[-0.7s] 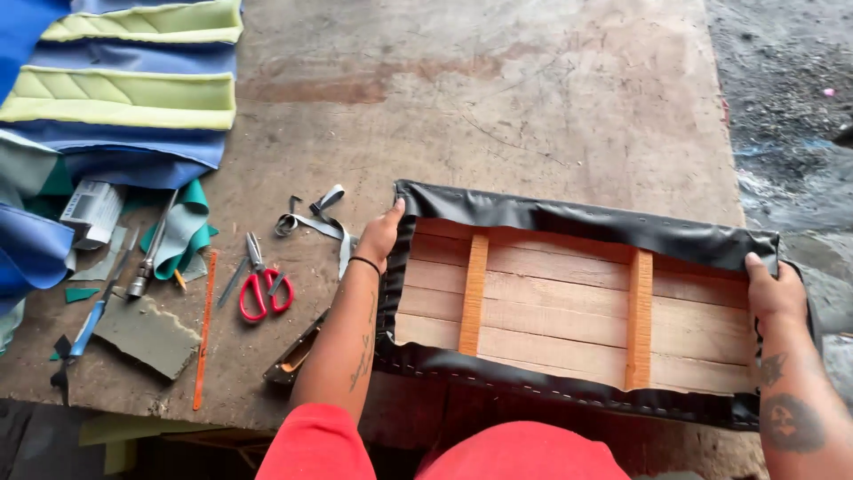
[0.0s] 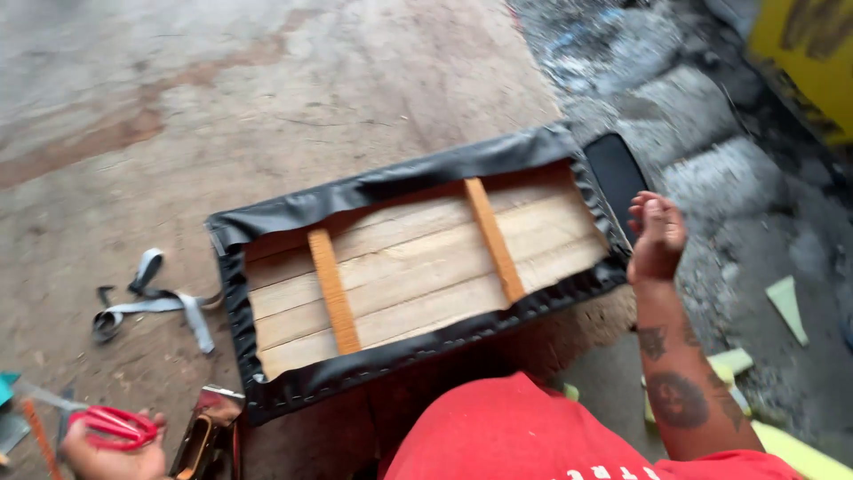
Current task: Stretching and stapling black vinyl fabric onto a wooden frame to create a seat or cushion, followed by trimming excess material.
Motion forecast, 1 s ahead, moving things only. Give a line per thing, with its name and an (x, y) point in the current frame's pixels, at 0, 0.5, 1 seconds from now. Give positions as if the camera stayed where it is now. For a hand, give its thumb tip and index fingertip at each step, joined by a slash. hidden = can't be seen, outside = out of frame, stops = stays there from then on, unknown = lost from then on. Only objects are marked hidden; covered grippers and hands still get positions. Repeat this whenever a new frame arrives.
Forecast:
red-handled scissors: (96, 420) (272, 331) (697, 285)
left hand: (96, 419)/(114, 419) (248, 345)/(266, 304) (681, 323)/(647, 277)
right hand: (652, 207)/(643, 200) (555, 340)/(538, 327) (642, 310)/(638, 260)

